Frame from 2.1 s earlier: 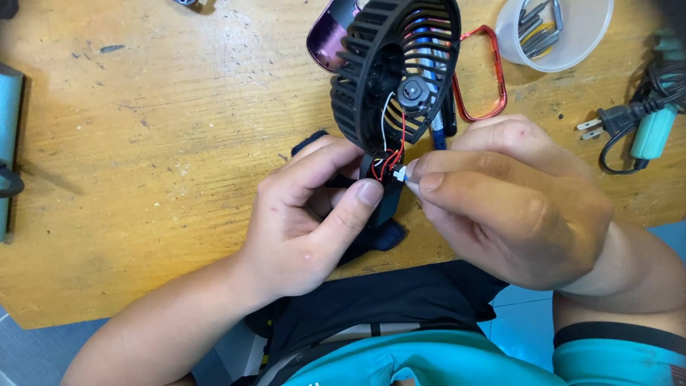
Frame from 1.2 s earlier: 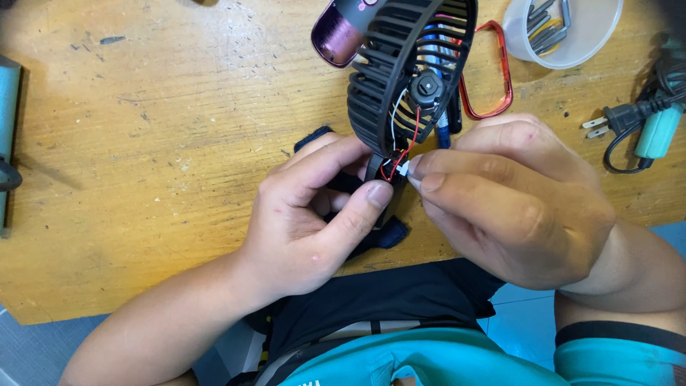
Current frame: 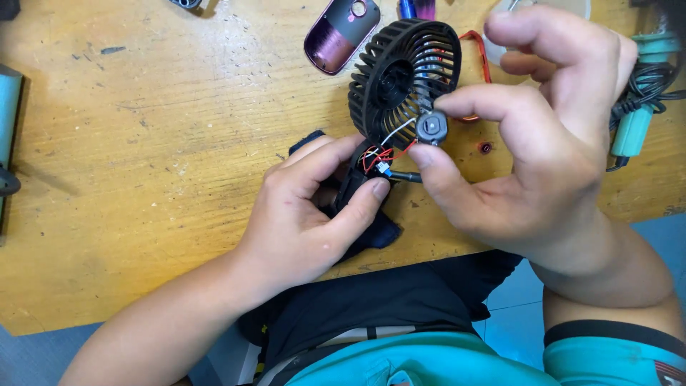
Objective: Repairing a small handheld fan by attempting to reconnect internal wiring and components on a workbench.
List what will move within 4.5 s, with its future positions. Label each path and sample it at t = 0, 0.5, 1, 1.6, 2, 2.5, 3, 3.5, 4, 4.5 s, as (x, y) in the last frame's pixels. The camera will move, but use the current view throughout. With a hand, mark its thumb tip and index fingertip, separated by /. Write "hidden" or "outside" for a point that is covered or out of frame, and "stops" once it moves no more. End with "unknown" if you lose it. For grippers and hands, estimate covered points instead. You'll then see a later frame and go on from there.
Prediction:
black handheld fan body: (386, 114) (398, 120) (387, 100) (387, 95) (384, 97) (383, 104) (375, 97) (363, 93) (381, 99) (387, 112)
small silver DC motor: (431, 127) (463, 126) (447, 119) (448, 110) (452, 135) (444, 138) (443, 141) (446, 130) (433, 124) (419, 130)
blue and white push switch: (384, 168) (387, 162) (378, 153) (389, 155) (386, 165) (378, 163) stops
left hand: (382, 186)/(378, 145) (369, 172)/(372, 128) (360, 176)/(360, 119) (371, 182)/(367, 123) (366, 187)/(361, 121) (352, 168)/(374, 132) (359, 179)/(370, 131) (356, 172)/(363, 125) (354, 168)/(367, 121) (354, 162)/(354, 134)
right hand: (423, 139)/(448, 102) (459, 133)/(462, 96) (441, 135)/(446, 93) (442, 120)/(438, 85) (450, 152)/(444, 113) (440, 153)/(442, 112) (437, 152)/(440, 113) (439, 140)/(446, 99) (436, 133)/(437, 94) (427, 140)/(422, 109)

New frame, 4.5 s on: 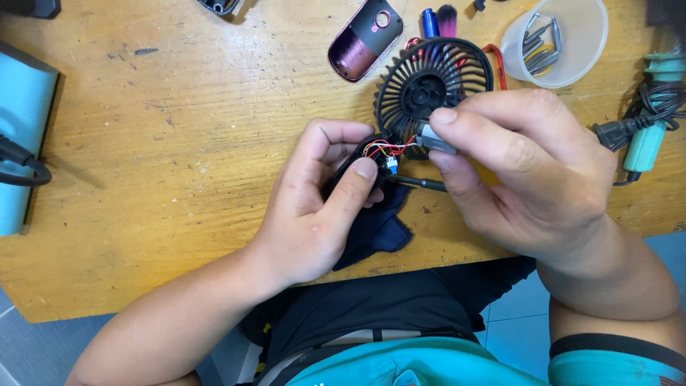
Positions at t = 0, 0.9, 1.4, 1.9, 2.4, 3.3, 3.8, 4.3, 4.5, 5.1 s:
black handheld fan body: (404, 120) (399, 109) (399, 109) (391, 105) (395, 107) (403, 115) (402, 113) (400, 110) (397, 107) (392, 104)
small silver DC motor: (436, 138) (445, 129) (445, 136) (448, 127) (446, 137) (445, 138) (445, 136) (444, 139) (443, 149) (447, 144)
blue and white push switch: (391, 164) (384, 153) (384, 158) (379, 158) (378, 159) (377, 154) (377, 153) (374, 156) stops
left hand: (370, 167)/(371, 140) (364, 169)/(362, 125) (365, 172)/(362, 126) (370, 171)/(352, 121) (381, 173)/(355, 126) (367, 162)/(363, 128) (370, 167)/(364, 126) (365, 167)/(362, 124) (368, 166)/(360, 121) (365, 160)/(354, 122)
right hand: (443, 149)/(440, 119) (440, 143)/(455, 105) (442, 154)/(455, 115) (446, 144)/(458, 102) (447, 158)/(455, 115) (446, 167)/(451, 116) (447, 164)/(451, 112) (447, 166)/(450, 114) (442, 176)/(448, 123) (451, 172)/(453, 113)

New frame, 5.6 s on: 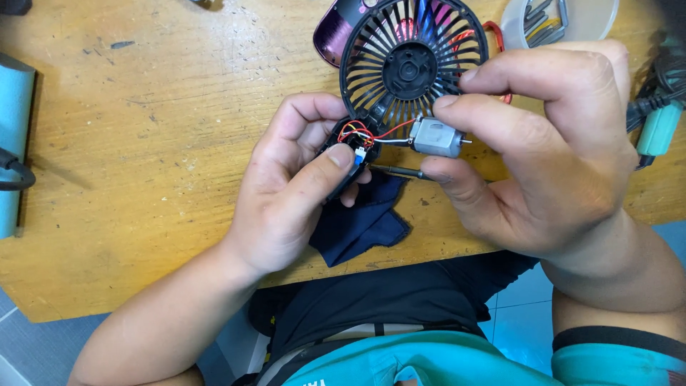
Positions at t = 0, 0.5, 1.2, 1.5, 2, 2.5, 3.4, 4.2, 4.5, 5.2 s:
left hand: (345, 153)/(345, 115) (355, 158)/(348, 118) (349, 158)/(345, 115) (361, 165)/(348, 114) (349, 164)/(331, 110) (369, 169)/(347, 149) (359, 162)/(349, 140) stops

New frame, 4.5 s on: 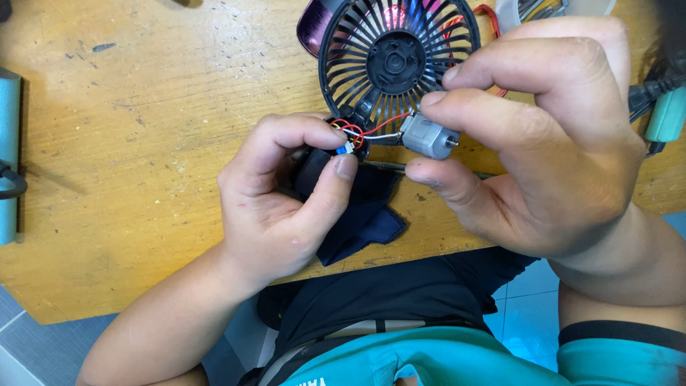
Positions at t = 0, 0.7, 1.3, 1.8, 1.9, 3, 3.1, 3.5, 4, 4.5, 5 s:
black handheld fan body: (372, 90) (372, 91) (373, 92) (376, 87) (381, 83) (373, 78) (374, 79) (366, 76) stops
small silver DC motor: (429, 136) (430, 135) (431, 134) (442, 115) (448, 106) (426, 48) (426, 48) (418, 37) stops
blue and white push switch: (345, 148) (348, 146) (351, 145) (357, 140) (362, 136) (398, 134) (395, 132) (399, 128) stops
left hand: (347, 160)/(333, 139) (348, 160)/(337, 138) (351, 160)/(342, 136) (329, 165)/(309, 99) (338, 167)/(312, 95) (385, 193)/(352, 110) (385, 194)/(352, 111) (384, 192)/(345, 104) stops
right hand: (428, 175)/(431, 103) (428, 175)/(435, 102) (431, 173)/(437, 101) (440, 155)/(449, 75) (446, 145)/(451, 63) (396, 162)/(408, 109) (402, 144)/(403, 117) (409, 136)/(408, 117) (412, 134)/(418, 115) stops

